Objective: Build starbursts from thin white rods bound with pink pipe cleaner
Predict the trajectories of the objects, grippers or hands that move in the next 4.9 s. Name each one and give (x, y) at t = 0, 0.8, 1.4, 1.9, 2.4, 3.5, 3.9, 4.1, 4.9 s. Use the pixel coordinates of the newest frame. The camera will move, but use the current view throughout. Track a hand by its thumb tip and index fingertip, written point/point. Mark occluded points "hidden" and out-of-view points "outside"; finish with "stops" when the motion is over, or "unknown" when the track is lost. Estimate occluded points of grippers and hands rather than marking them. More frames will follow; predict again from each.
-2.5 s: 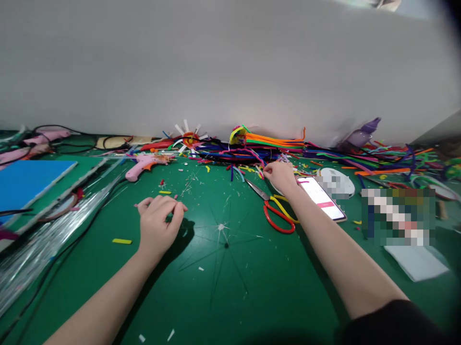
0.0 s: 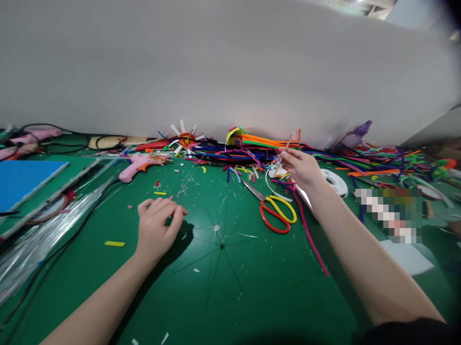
thin wooden stick: (284, 154) (255, 201) (251, 215) (248, 216) (247, 215) (244, 226) stops
left hand: (182, 209)/(184, 218) (189, 224)/(195, 225) (206, 237)/(205, 233) stops
right hand: (281, 153)/(280, 150) (255, 199)/(252, 198) (246, 218)/(242, 217) (243, 219)/(239, 218) (242, 218)/(238, 217) (239, 226)/(230, 228) (239, 227)/(231, 227) (241, 225)/(231, 224) (240, 227)/(228, 227)

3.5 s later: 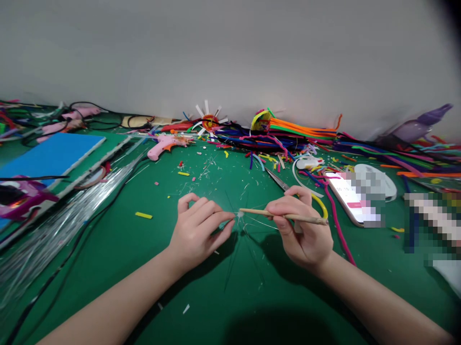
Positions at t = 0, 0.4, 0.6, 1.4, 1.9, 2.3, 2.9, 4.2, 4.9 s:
thin wooden stick: (284, 216) (284, 215) (284, 214) (283, 213) (283, 200) (280, 208) (287, 212) (286, 216) (276, 194)
right hand: (275, 215)/(268, 215) (275, 215)/(269, 215) (277, 214)/(269, 211) (278, 216)/(266, 214) (276, 205)/(274, 204) (276, 213)/(266, 206) (282, 213)/(271, 212) (280, 217)/(269, 217) (281, 189)/(273, 193)

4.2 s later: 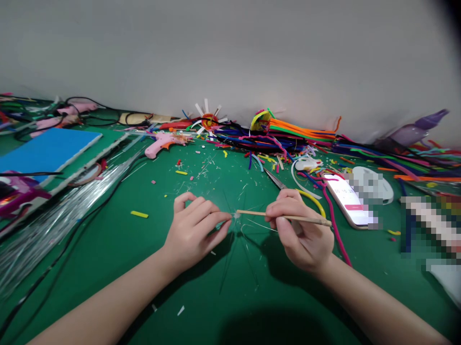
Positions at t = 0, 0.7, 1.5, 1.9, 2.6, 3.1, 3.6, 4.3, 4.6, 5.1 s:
thin wooden stick: (284, 218) (275, 194) (282, 203) (283, 207) (286, 212) (285, 211) (281, 210) (281, 202) (283, 199) (278, 204)
right hand: (278, 218)/(267, 218) (279, 190)/(271, 193) (282, 204)/(273, 205) (280, 208)/(273, 207) (283, 210)/(274, 213) (282, 209)/(273, 211) (280, 208)/(271, 210) (280, 201)/(275, 213) (282, 193)/(280, 205) (278, 199)/(277, 216)

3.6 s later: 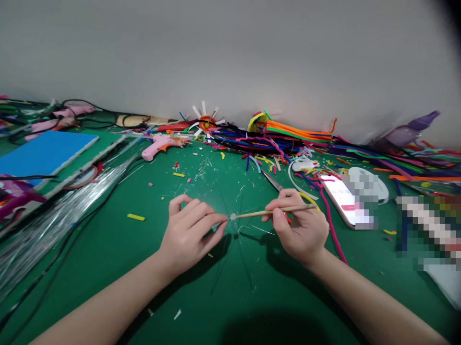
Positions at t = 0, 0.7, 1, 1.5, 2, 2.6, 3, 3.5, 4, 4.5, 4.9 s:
thin wooden stick: (277, 211) (276, 203) (278, 200) (274, 205) (274, 215) (274, 246) (277, 256) (292, 252) (294, 214) (276, 200) (273, 201)
right hand: (275, 209)/(266, 211) (276, 202)/(270, 214) (277, 194)/(276, 206) (273, 200)/(273, 217) (271, 210)/(269, 224) (269, 242)/(257, 246) (271, 252)/(259, 257) (282, 246)/(271, 253) (290, 207)/(277, 216) (283, 189)/(270, 200) (280, 190)/(267, 201)

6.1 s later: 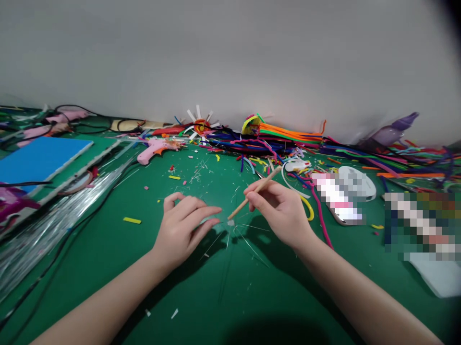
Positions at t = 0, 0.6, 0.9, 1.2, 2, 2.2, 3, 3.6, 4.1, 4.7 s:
scissors with red and yellow handles: (268, 184) (268, 184) (268, 184) (279, 196) (286, 201) (283, 211) (278, 225) (263, 229) stops
thin wooden stick: (254, 194) (242, 184) (244, 186) (252, 192) (250, 193) (250, 196) (250, 202) (253, 206) (252, 206) (252, 202)
left hand: (217, 217)/(221, 212) (244, 200)/(245, 189) (245, 200)/(246, 190) (250, 207)/(250, 204) (246, 207)/(246, 207) (246, 211)/(247, 211) (243, 214)/(245, 213) (242, 216)/(245, 218) (241, 214)/(245, 216) (240, 210)/(244, 213)
right hand: (249, 195)/(246, 196) (238, 190)/(234, 174) (274, 183)/(264, 170) (288, 212)/(286, 198) (288, 213)/(290, 197) (281, 232)/(285, 203) (278, 245)/(280, 215) (262, 248)/(269, 220) (262, 250)/(269, 223) (263, 249)/(271, 227)

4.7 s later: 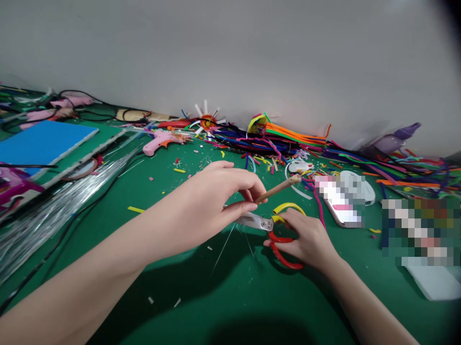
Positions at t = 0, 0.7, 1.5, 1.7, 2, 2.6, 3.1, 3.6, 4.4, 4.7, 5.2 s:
scissors with red and yellow handles: (269, 225) (276, 223) (296, 197) (295, 198) (294, 196) (295, 194) (306, 192) stops
thin wooden stick: (267, 196) (238, 128) (223, 165) (224, 173) (225, 176) (228, 177) (241, 186) (240, 176) (242, 175) (243, 175) (272, 168)
left hand: (255, 202)/(258, 206) (233, 158)/(237, 153) (218, 166)/(224, 167) (218, 173)/(225, 175) (219, 175)/(225, 177) (225, 175)/(230, 179) (232, 186)/(235, 192) (226, 176)/(237, 175) (223, 169)/(222, 169) (223, 170)/(222, 171) (219, 168)/(218, 170)
right hand: (267, 244)/(276, 224) (271, 241)/(277, 214) (293, 209)/(302, 198) (294, 209)/(303, 201) (292, 209)/(302, 202) (295, 206)/(306, 195) (268, 202)/(263, 189) (255, 184)/(250, 186) (262, 184)/(258, 184) (262, 185)/(258, 185) (280, 175)/(278, 176)

